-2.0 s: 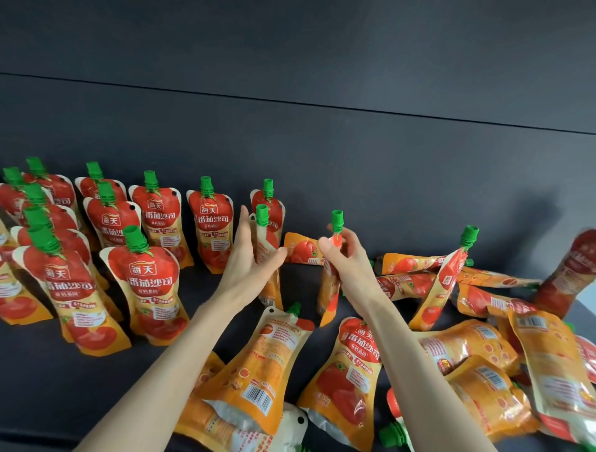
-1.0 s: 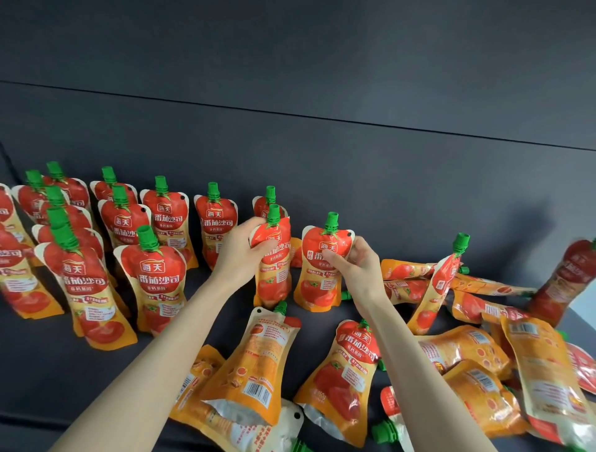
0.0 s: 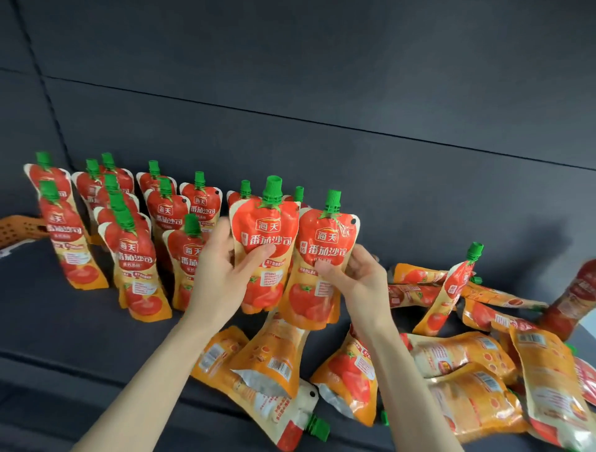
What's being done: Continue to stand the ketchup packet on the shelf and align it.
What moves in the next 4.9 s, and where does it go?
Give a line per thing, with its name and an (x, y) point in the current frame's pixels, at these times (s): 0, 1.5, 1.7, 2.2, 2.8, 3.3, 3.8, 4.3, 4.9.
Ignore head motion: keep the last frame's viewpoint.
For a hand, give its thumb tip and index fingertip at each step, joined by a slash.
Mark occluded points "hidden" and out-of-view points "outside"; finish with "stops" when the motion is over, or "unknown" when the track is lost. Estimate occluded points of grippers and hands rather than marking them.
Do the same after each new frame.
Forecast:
red ketchup pouch with green cap: (264, 250) (59, 273) (64, 273) (58, 273) (77, 292) stops
red ketchup pouch with green cap: (319, 266) (154, 289) (154, 289) (152, 288) (124, 297) stops
red ketchup pouch with green cap: (323, 257) (323, 257) (323, 257) (323, 257) (323, 257) (323, 257) (340, 258) (355, 256) (315, 245)
red ketchup pouch with green cap: (449, 294) (449, 294) (449, 294) (449, 294) (449, 294) (449, 294) (448, 293) (444, 288) (372, 246)
left hand: (274, 243)/(258, 219) (61, 299)/(63, 272) (62, 300)/(68, 270) (55, 302)/(56, 265) (170, 419)/(178, 399) (345, 300)/(353, 292) (369, 262)/(363, 240) (367, 248)/(364, 248) (310, 224)/(309, 228)
right hand: (319, 262)/(324, 246) (120, 316)/(137, 296) (120, 315)/(140, 296) (121, 314)/(149, 292) (284, 419)/(276, 410) (411, 320)/(401, 311) (447, 283)/(462, 269) (434, 274)/(445, 266) (378, 234)/(379, 231)

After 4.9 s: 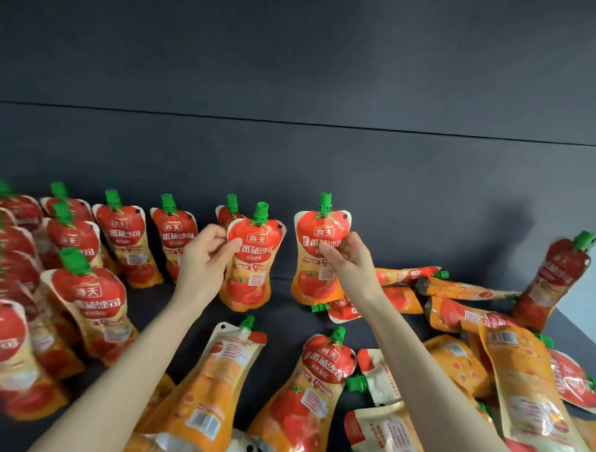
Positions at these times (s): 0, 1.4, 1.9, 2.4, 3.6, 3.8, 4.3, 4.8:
red ketchup pouch with green cap: (251, 261) (226, 266) (209, 267) (203, 267) (196, 262) stops
red ketchup pouch with green cap: (319, 253) (279, 261) (270, 260) stops
red ketchup pouch with green cap: (230, 214) (230, 214) (230, 214) (229, 245) (225, 243) stops
red ketchup pouch with green cap: (210, 387) (210, 387) (210, 387) (210, 387) (210, 387) (210, 387) (225, 375) (232, 370)
red ketchup pouch with green cap: (305, 393) (305, 393) (305, 393) (305, 393) (305, 393) (305, 393) (301, 404) (303, 397)
left hand: (240, 238)/(238, 243) (234, 259)/(218, 239) (198, 234)/(197, 227) (191, 235)/(192, 228) (205, 240)/(189, 210) (225, 285)/(226, 261) (232, 375)/(208, 355) (239, 378)/(209, 338)
right hand: (323, 240)/(325, 236) (279, 260)/(305, 236) (222, 192)/(232, 176) (224, 205)/(227, 195) (248, 202)/(245, 196) (276, 251)/(269, 248) (287, 381)/(314, 348) (282, 359)/(333, 330)

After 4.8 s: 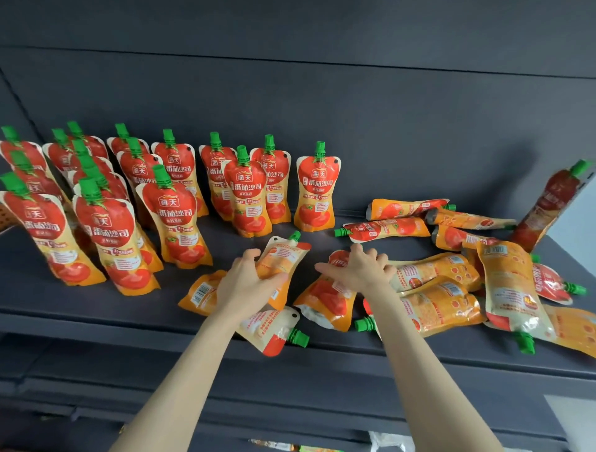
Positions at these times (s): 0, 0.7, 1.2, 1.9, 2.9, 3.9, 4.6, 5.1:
red ketchup pouch with green cap: (277, 267) (272, 237) (259, 234) (263, 215) (261, 212) (259, 197) stops
red ketchup pouch with green cap: (332, 291) (322, 236) (313, 232) (311, 219) (309, 214) (310, 200) stops
red ketchup pouch with green cap: (250, 319) (250, 319) (250, 319) (250, 319) (250, 319) (250, 319) (250, 319) (274, 309)
red ketchup pouch with green cap: (428, 310) (428, 310) (428, 310) (428, 310) (428, 310) (428, 310) (428, 310) (417, 316)
left hand: (285, 269)/(258, 245) (277, 240)/(268, 213) (275, 227)/(279, 217) (270, 232)/(253, 210) (265, 230)/(249, 202) (265, 261)/(252, 228) (358, 357)/(319, 309) (340, 351)/(331, 321)
right hand: (315, 261)/(354, 245) (314, 216)/(342, 180) (301, 239)/(314, 225) (301, 236)/(316, 221) (301, 233)/(314, 217) (336, 248)/(342, 238) (396, 369)/(387, 306) (396, 337)/(382, 331)

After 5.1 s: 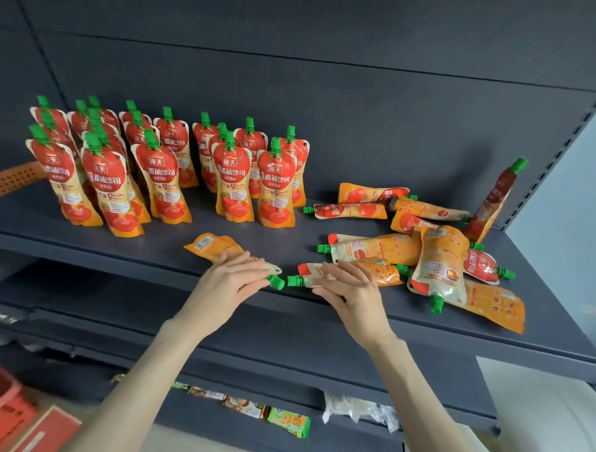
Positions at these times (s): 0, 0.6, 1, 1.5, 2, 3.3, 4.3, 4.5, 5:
red ketchup pouch with green cap: (233, 259) (218, 212) (228, 215) (232, 205) (231, 201) (227, 203) (227, 203) hidden hidden
red ketchup pouch with green cap: (349, 274) (267, 215) (264, 214) (272, 209) (278, 206) stops
red ketchup pouch with green cap: (428, 210) (428, 210) (428, 210) (428, 210) (428, 210) (428, 210) (428, 210) (428, 210) (441, 213)
left hand: (268, 283)/(271, 266) (190, 162)/(198, 169) (212, 226)/(210, 206) (219, 223)/(214, 200) (221, 220)/(216, 199) (218, 244)/(212, 221) (423, 219)/(427, 215) (435, 202)/(434, 198) (446, 205)/(442, 200)
right hand: (318, 280)/(315, 281) (287, 180)/(275, 196) (248, 226)/(259, 213) (258, 228)/(269, 214) (266, 229)/(278, 213) (282, 242)/(299, 225) (479, 224)/(477, 218) (487, 211)/(502, 209) (487, 206)/(493, 206)

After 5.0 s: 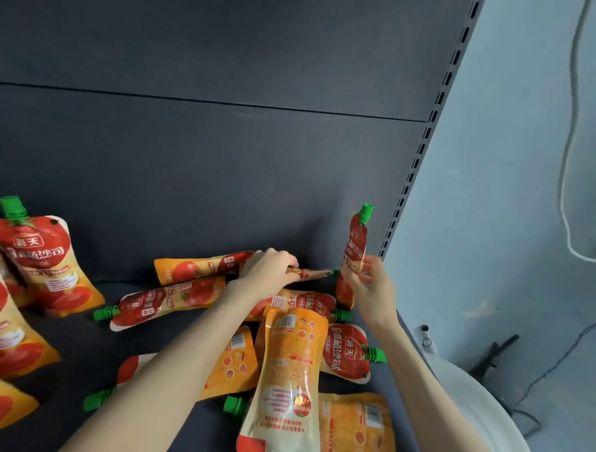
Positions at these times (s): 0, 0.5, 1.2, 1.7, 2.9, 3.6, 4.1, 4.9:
red ketchup pouch with green cap: (300, 274) (308, 247) (307, 249) (300, 244) stops
red ketchup pouch with green cap: (353, 256) (346, 255) (350, 248) stops
red ketchup pouch with green cap: (203, 267) (203, 267) (203, 267) (203, 267) (203, 267) (203, 267) (204, 277) (186, 243)
left hand: (302, 266)/(299, 257) (302, 233)/(300, 236) (324, 256)/(309, 232) (309, 255)/(289, 228) (303, 262)/(290, 242) (221, 274)/(209, 261) (188, 271)/(190, 272) (142, 252)/(147, 254)
right hand: (344, 263)/(353, 258) (343, 256)/(340, 250) (353, 242)/(347, 236) (334, 261)/(340, 242) (342, 262)/(355, 243) (312, 277)/(310, 270) (232, 275)/(235, 259) (199, 235)/(227, 215)

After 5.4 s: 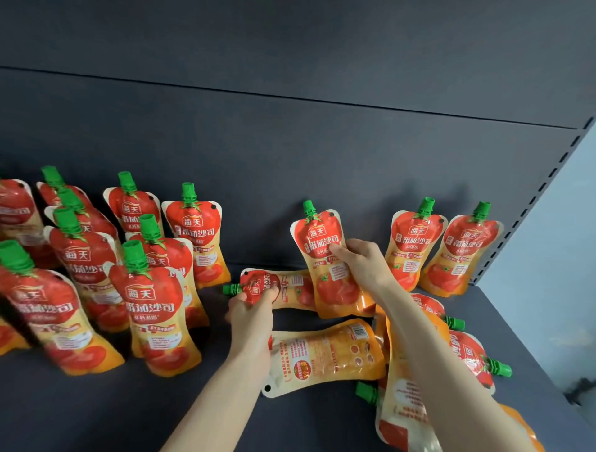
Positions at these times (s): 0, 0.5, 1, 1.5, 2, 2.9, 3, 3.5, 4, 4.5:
red ketchup pouch with green cap: (329, 262) (325, 276) (332, 275) (332, 227) (331, 243) (335, 247) stops
red ketchup pouch with green cap: (275, 288) (276, 286) (280, 278) (276, 233) (278, 242) (279, 243) (279, 243) (277, 244) stops
left hand: (273, 286)/(251, 288) (280, 279)/(271, 290) (293, 280)/(284, 288) (281, 236)/(273, 232) (286, 243)/(271, 230) (288, 245)/(267, 223) (288, 243)/(263, 216) (282, 225)/(255, 190) (213, 182)/(205, 153) (209, 208)/(220, 209)
right hand: (331, 241)/(329, 244) (323, 250)/(322, 254) (334, 248)/(331, 248) (341, 216)/(335, 221) (319, 245)/(334, 222) (330, 244)/(348, 223) (336, 242)/(354, 220) (345, 227)/(353, 203) (268, 194)/(280, 166) (270, 201)/(263, 193)

